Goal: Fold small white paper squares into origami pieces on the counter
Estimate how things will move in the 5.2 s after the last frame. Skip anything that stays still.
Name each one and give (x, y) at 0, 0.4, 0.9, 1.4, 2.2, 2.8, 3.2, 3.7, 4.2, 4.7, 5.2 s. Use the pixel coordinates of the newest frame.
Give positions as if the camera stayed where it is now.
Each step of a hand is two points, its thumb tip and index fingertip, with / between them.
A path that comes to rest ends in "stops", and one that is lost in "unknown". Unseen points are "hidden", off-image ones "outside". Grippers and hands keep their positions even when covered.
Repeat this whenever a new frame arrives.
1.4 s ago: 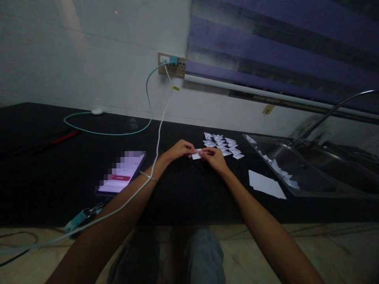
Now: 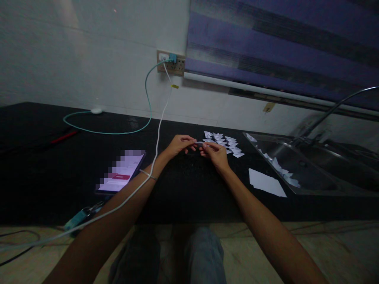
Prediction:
left hand: (196, 142)/(196, 143) (196, 147)/(198, 144) (197, 146)/(198, 144) (197, 146)/(199, 145) (199, 146)/(201, 143) (197, 146)/(199, 144) (203, 146)/(199, 155) (201, 145)/(198, 155) (201, 149)/(200, 156) stops

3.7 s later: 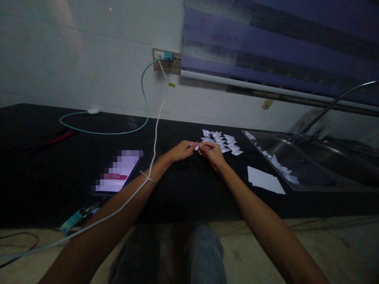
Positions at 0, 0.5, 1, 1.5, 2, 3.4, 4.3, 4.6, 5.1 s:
right hand: (197, 145)/(198, 146) (198, 147)/(198, 147) (200, 144)/(200, 146) (198, 148)/(198, 148) (197, 146)/(198, 146) (198, 144)/(198, 149) (193, 151)/(194, 154) (193, 156)/(194, 160) (198, 153)/(199, 156)

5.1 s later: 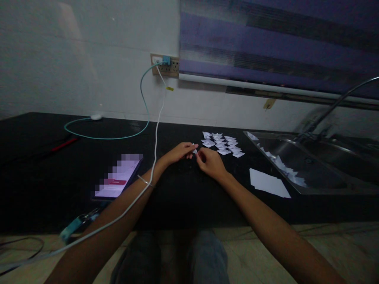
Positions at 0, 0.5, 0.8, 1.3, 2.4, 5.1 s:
left hand: (198, 146)/(193, 154) (199, 144)/(194, 157) (197, 143)/(195, 156) (197, 143)/(196, 156) (197, 141)/(203, 157) (204, 143)/(212, 150)
right hand: (198, 156)/(199, 160) (194, 155)/(195, 152) (195, 156)/(195, 148) (195, 156)/(193, 147) (192, 152)/(194, 147) (201, 151)/(201, 148)

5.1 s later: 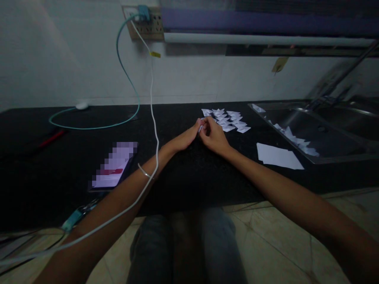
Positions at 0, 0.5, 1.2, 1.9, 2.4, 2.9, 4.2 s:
left hand: (203, 119)/(213, 127) (205, 120)/(207, 138) (203, 119)/(203, 140) (201, 128)/(199, 134) (197, 130)/(198, 134) (198, 128)/(196, 132) (203, 124)/(201, 136)
right hand: (201, 129)/(200, 126) (202, 128)/(200, 126) (204, 126)/(204, 132) (202, 127)/(207, 136) (199, 130)/(202, 138) (199, 127)/(199, 135) (202, 129)/(202, 134)

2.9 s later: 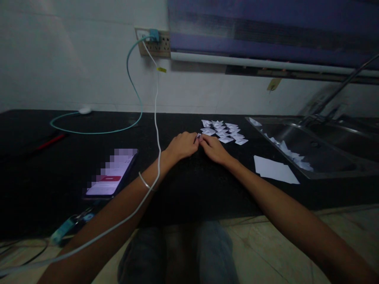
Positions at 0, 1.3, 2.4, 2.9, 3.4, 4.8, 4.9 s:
left hand: (198, 139)/(196, 142) (203, 135)/(200, 146) (201, 137)/(201, 146) (200, 140)/(200, 149) (204, 137)/(202, 150) (196, 127)/(195, 137) (195, 125)/(196, 132)
right hand: (199, 138)/(199, 145) (202, 140)/(202, 144) (201, 134)/(204, 143) (201, 134)/(205, 145) (200, 137)/(203, 144) (204, 131)/(206, 137) (202, 132)/(204, 137)

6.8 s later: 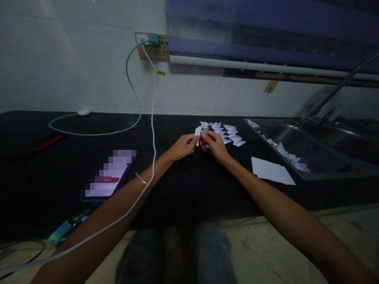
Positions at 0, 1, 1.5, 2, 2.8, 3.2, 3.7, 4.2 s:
small white folded paper origami piece: (198, 135) (197, 139) (199, 143) (213, 126) (206, 133) (204, 137) (207, 135) (207, 135)
right hand: (200, 134)/(201, 142) (197, 143)/(199, 139) (198, 144)/(199, 145) (213, 130)/(212, 134) (211, 135)/(206, 136) (209, 136)/(204, 138) (222, 128)/(217, 128) (223, 126)/(220, 126)

